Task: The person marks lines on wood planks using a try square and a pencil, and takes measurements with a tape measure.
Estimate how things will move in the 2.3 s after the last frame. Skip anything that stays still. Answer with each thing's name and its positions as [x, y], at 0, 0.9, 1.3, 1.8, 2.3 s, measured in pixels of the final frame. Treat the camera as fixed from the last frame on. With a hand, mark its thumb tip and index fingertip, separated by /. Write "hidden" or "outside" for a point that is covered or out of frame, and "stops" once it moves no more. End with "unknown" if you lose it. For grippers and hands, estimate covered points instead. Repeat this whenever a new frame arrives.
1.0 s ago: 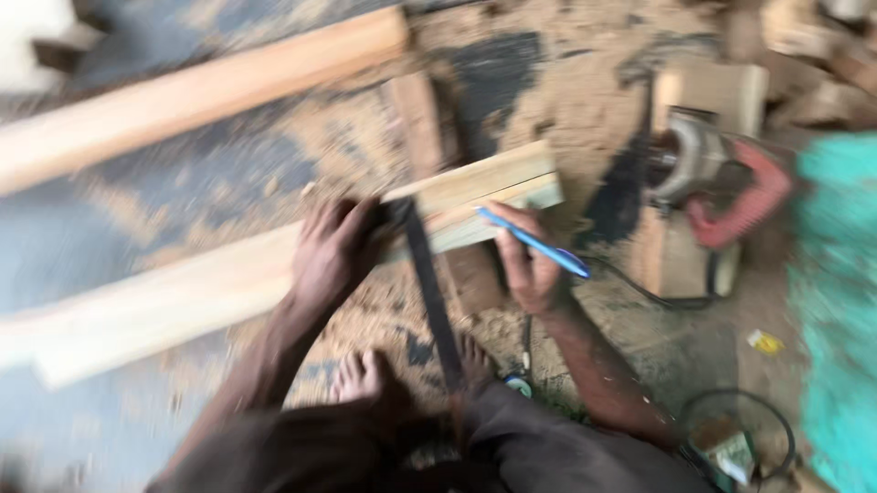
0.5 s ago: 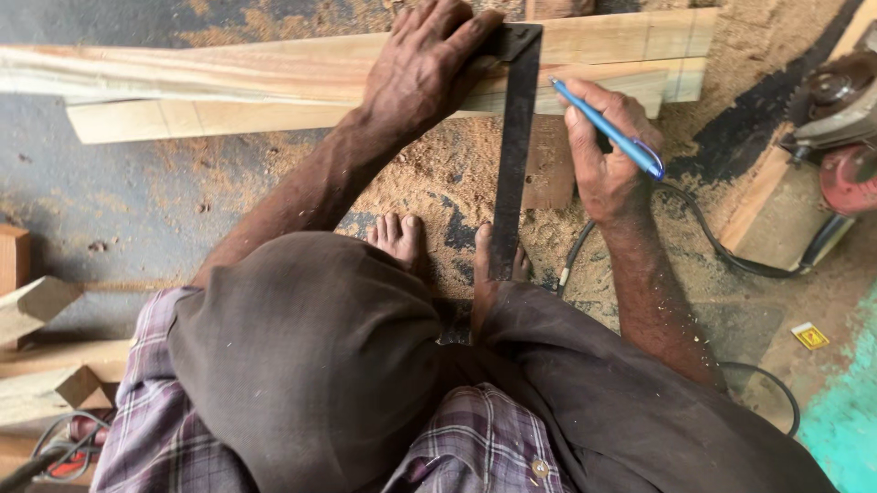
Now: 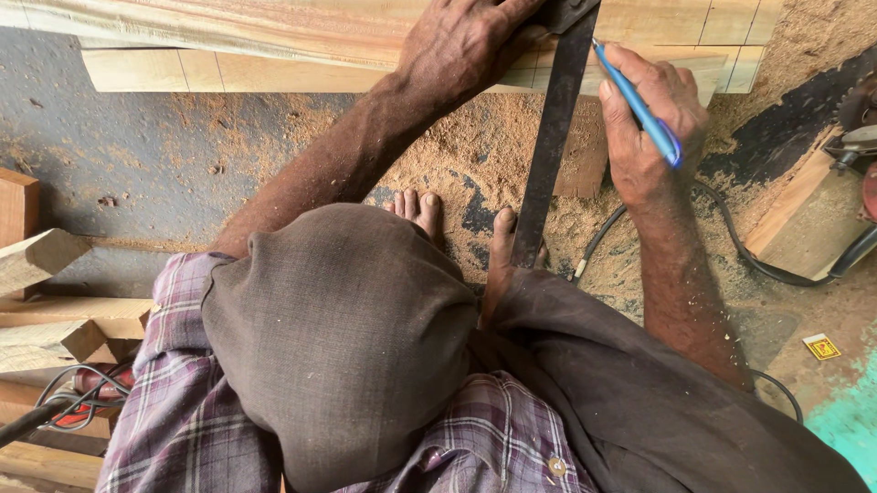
black metal try square: [558, 110] [553, 112] [557, 105] [566, 85] outside
blue pen: [639, 105] [648, 125] [638, 118] [588, 170] [818, 175]
pale wood plank with reddish grain: [343, 33] [343, 33] [343, 33] [343, 33] outside
left hand: [536, 36]/outside [532, 33]/outside [534, 31]/outside [528, 37]/outside [419, 44]/outside
right hand: [610, 87]/[614, 62] [606, 121]/[594, 110] [608, 89]/[604, 77] [558, 182]/[544, 192] [801, 155]/[782, 137]

